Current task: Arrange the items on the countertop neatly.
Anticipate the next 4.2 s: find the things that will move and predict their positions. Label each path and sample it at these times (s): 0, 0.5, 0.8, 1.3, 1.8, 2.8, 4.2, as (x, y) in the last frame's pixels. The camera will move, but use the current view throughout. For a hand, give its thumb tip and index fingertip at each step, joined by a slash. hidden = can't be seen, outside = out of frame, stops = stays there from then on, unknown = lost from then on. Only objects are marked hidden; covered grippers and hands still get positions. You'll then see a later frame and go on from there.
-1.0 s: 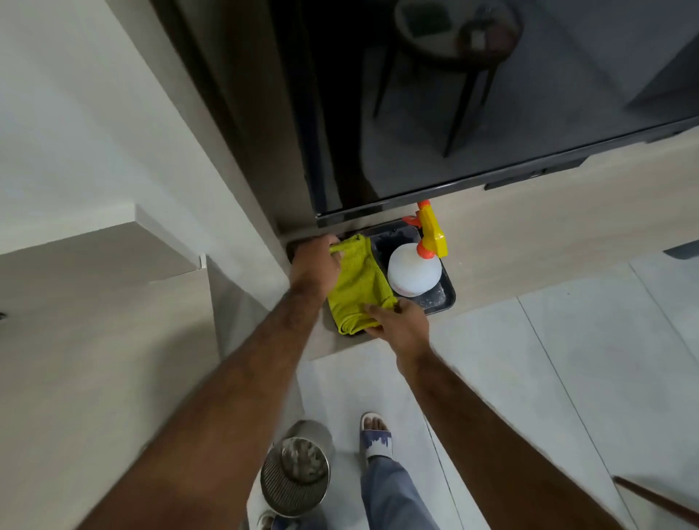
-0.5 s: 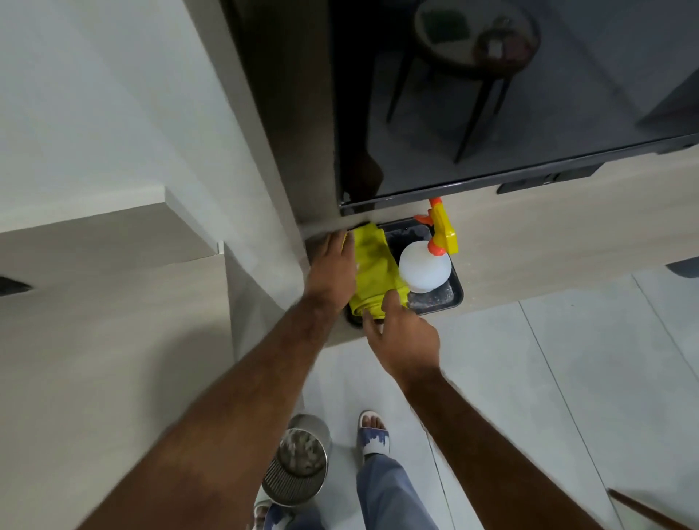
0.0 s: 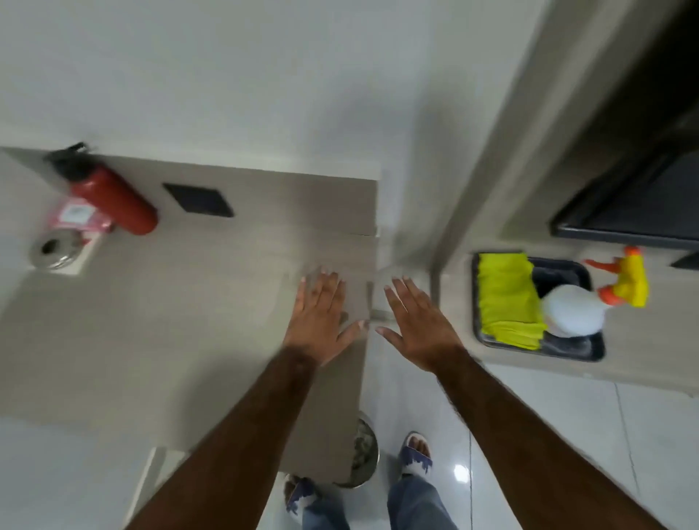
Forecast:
red water bottle with black cap: (109, 193) (109, 193) (109, 193) (99, 183) (195, 244) (273, 212) (273, 212)
pink wet wipes pack: (81, 215) (81, 215) (81, 215) (81, 215) (81, 215) (81, 215) (226, 238)
round metal ashtray: (56, 249) (56, 249) (56, 249) (56, 249) (56, 249) (56, 249) (129, 250)
left hand: (360, 319)/(339, 281) (126, 338)/(93, 327) (114, 330)/(81, 319) (114, 331)/(79, 319) (113, 331)/(80, 319) (114, 331)/(79, 319) (124, 274)/(125, 256)
right hand: (378, 327)/(389, 285) (218, 349)/(233, 314) (164, 295)/(189, 266) (89, 215)/(128, 198) (180, 266)/(229, 242) (254, 271)/(292, 264) (232, 257)/(234, 239)

